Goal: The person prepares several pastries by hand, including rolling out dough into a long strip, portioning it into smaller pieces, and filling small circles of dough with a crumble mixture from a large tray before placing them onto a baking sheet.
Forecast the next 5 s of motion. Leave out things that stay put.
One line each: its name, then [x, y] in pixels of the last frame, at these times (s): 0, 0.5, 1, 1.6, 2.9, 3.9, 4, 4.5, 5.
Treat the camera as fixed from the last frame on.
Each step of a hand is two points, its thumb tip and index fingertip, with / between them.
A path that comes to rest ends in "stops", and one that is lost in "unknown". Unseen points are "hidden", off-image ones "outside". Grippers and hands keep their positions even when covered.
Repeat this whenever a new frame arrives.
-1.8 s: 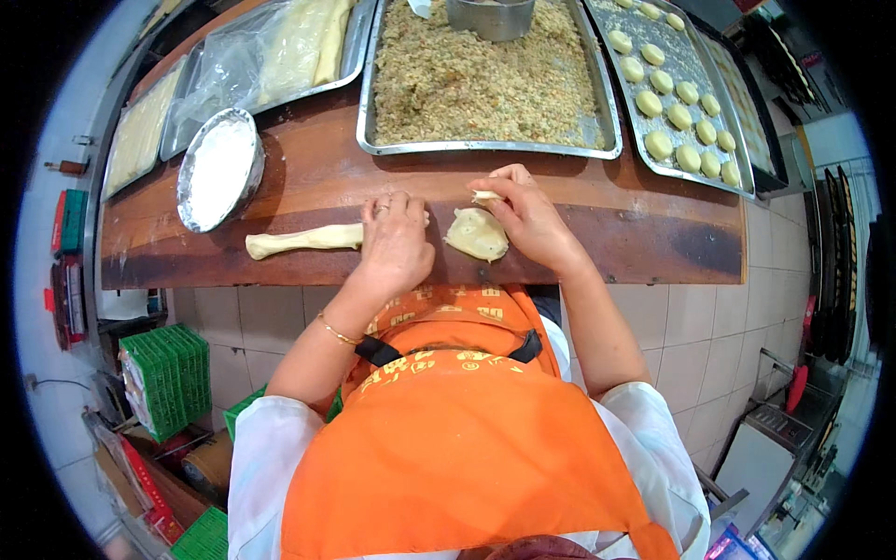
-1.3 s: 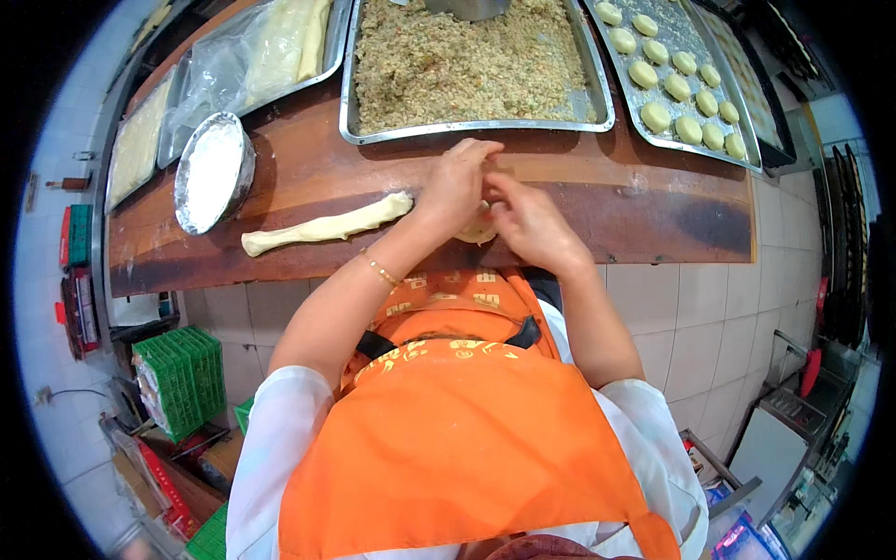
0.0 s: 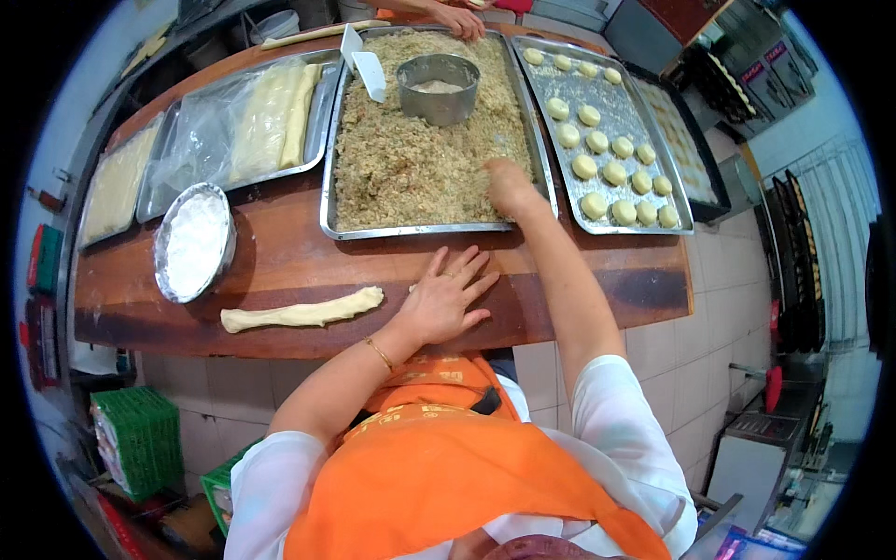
round pastry dough piece: hidden hidden hidden hidden [455, 180] [448, 156] [437, 157] [450, 178] [443, 169]
handful of crumble filling: hidden hidden [466, 151] [471, 151] hidden [460, 159] [446, 161] stops
right hand: [491, 182]/[486, 171] [446, 185]/[461, 166] [476, 139]/[460, 155] [483, 122]/[467, 142] [471, 150]/[472, 127] [459, 168]/[465, 148] [447, 167]/[454, 151] [454, 163]/[443, 145] [448, 153]/[458, 116]

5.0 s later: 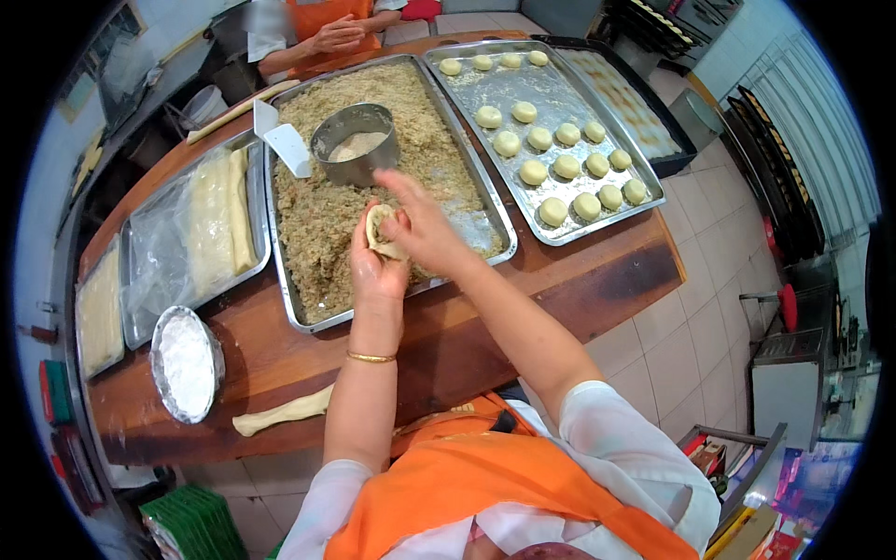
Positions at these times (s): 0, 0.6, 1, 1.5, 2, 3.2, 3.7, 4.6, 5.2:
round pastry dough piece: [385, 232] [388, 236] [398, 234] [403, 244] [422, 261] [398, 326] [404, 322] [413, 332] [409, 322]
left hand: [355, 211]/[374, 207] [367, 228]/[390, 217] [368, 220]/[391, 211] [371, 228]/[400, 210] [391, 249]/[426, 249] [358, 325]/[422, 310] [370, 326]/[417, 303] [401, 328]/[419, 308] [386, 329]/[406, 289]
right hand: [382, 219]/[379, 177] [386, 246]/[367, 212] [392, 239]/[377, 206] [386, 272]/[372, 218] [384, 277]/[374, 259] [422, 263]/[354, 264] [444, 241]/[341, 248] [418, 276]/[344, 310] [436, 262]/[354, 279]

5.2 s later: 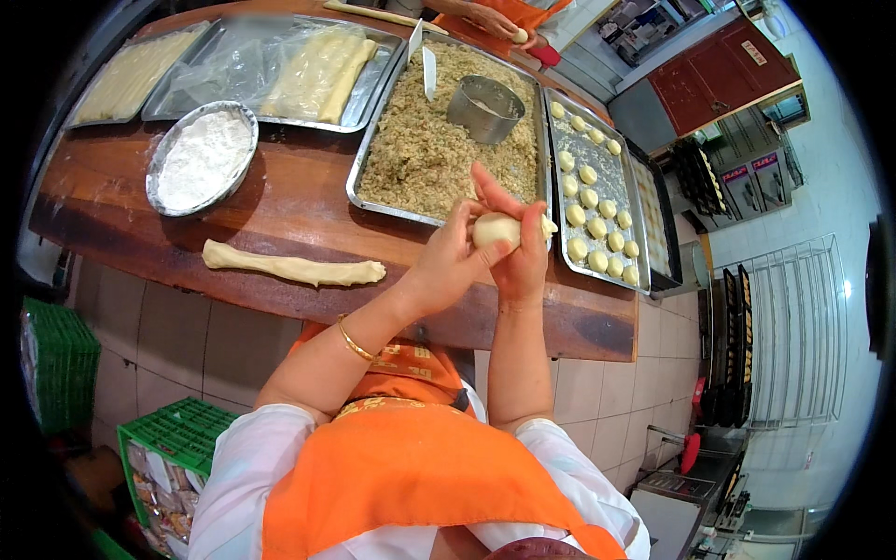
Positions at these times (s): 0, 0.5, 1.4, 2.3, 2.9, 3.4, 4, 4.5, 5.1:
round pastry dough piece: [498, 232] [497, 237] [471, 225] [456, 215] [461, 238] [442, 285] [437, 282] [433, 280] [451, 262]
small dough scrap: hidden hidden [508, 218] [503, 227] [493, 245] [473, 292] stops
left hand: [494, 221]/[498, 213] [493, 226]/[492, 234] [459, 199]/[475, 211] [436, 188]/[457, 205] [480, 253]/[486, 222] [441, 302]/[454, 271] [479, 274]/[483, 249] [480, 261]/[483, 244] [431, 234]/[451, 243]
right hand: [553, 202]/[482, 176] [549, 203]/[483, 172] [484, 211]/[490, 215] [479, 226]/[485, 219] [485, 247]/[487, 238] [475, 301]/[475, 275] [516, 316]/[519, 301] [517, 312]/[516, 299] [454, 284]/[477, 243]

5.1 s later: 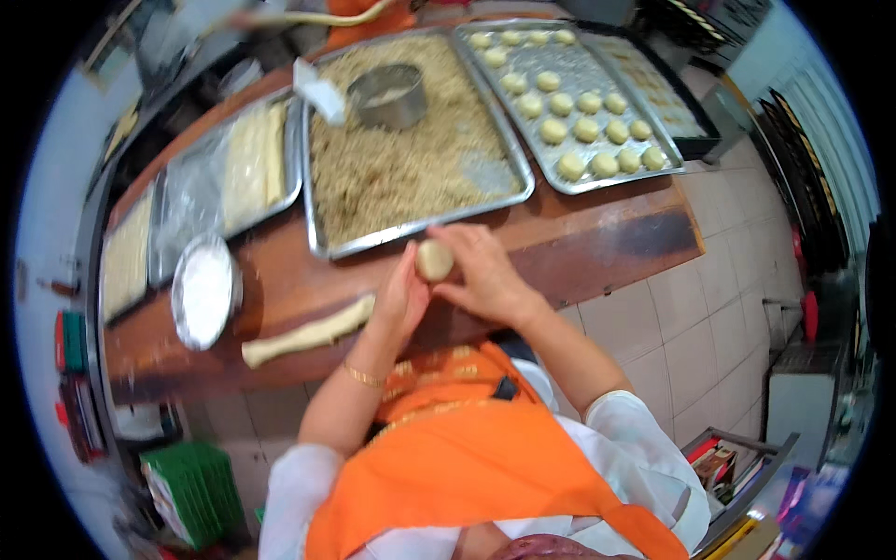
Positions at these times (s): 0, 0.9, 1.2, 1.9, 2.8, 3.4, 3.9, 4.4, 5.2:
round pastry dough piece: [434, 259] [578, 88] [572, 84] stops
left hand: [405, 243]/[433, 237] [369, 223]/[382, 218] [370, 247]/[374, 239] [349, 341]/[339, 313] [356, 322]/[347, 304] [394, 298]/[388, 286] [385, 314]/[383, 306] [450, 296]/[449, 253] [437, 304]/[440, 260]
right hand: [443, 279]/[437, 232] [573, 87]/[580, 73] [584, 52]/[585, 51] [380, 308]/[372, 288] [351, 320]/[351, 321] [466, 280]/[460, 267] [403, 311]/[404, 299] [463, 256]/[455, 241] [484, 234]/[480, 227]

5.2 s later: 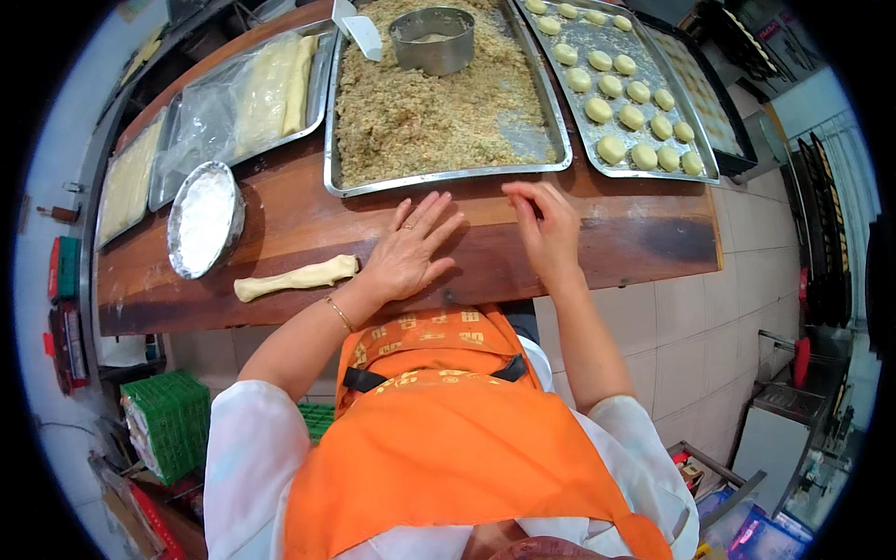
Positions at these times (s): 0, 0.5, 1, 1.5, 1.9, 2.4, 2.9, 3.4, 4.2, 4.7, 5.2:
round pastry dough piece: hidden hidden hidden hidden hidden hidden hidden [417, 277] [450, 124] [453, 109] [450, 105]
handful of crumble filling: hidden hidden hidden [502, 103] [502, 107] [502, 104] [501, 100] [509, 116] [459, 124] [455, 117] [450, 109]
left hand: [449, 262]/[461, 216] [459, 262]/[462, 219] [459, 260]/[460, 219] [458, 255]/[461, 217] [457, 254]/[460, 217] [455, 254]/[459, 217] [453, 251]/[457, 216] [407, 271]/[415, 251] [446, 104]/[455, 104] [456, 107]/[465, 102] [426, 89]/[463, 92]
right hand: [515, 199]/[512, 190] [482, 135]/[489, 115] [462, 127]/[465, 112] [508, 79]/[495, 88] [507, 77]/[498, 101] [520, 80]/[501, 95] [523, 80]/[493, 80] [525, 85]/[509, 105] [467, 127]/[462, 97] [468, 120]/[468, 102] [458, 120]/[462, 103]

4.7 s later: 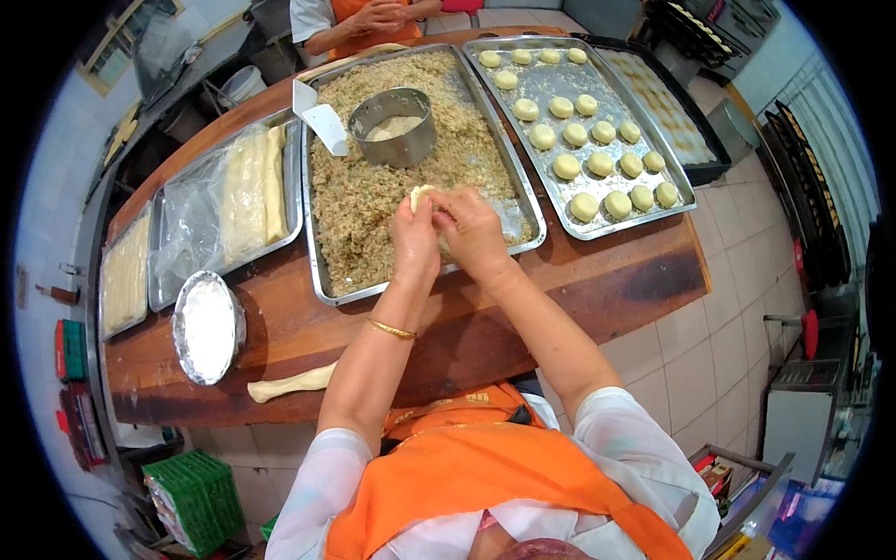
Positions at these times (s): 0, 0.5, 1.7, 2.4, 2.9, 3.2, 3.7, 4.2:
round pastry dough piece: [423, 202] [419, 201] [425, 211] [422, 231] [415, 219] [424, 227] [419, 229] [421, 245]
handful of crumble filling: [426, 210] [420, 205] [426, 209] [422, 232] [414, 221] [415, 225] [418, 234] [420, 243]
left hand: [425, 197]/[434, 190] [394, 185]/[429, 181] [390, 196]/[418, 185] [401, 198]/[410, 209] [390, 194]/[399, 202] [400, 201]/[415, 197] [393, 206]/[410, 202] [386, 217]/[418, 207]
right hand: [438, 213]/[436, 196] [429, 217]/[430, 201] [439, 200]/[440, 171] [430, 205]/[418, 174] [434, 197]/[427, 162] [412, 226]/[404, 190] [412, 230]/[402, 196] [413, 279]/[400, 211]

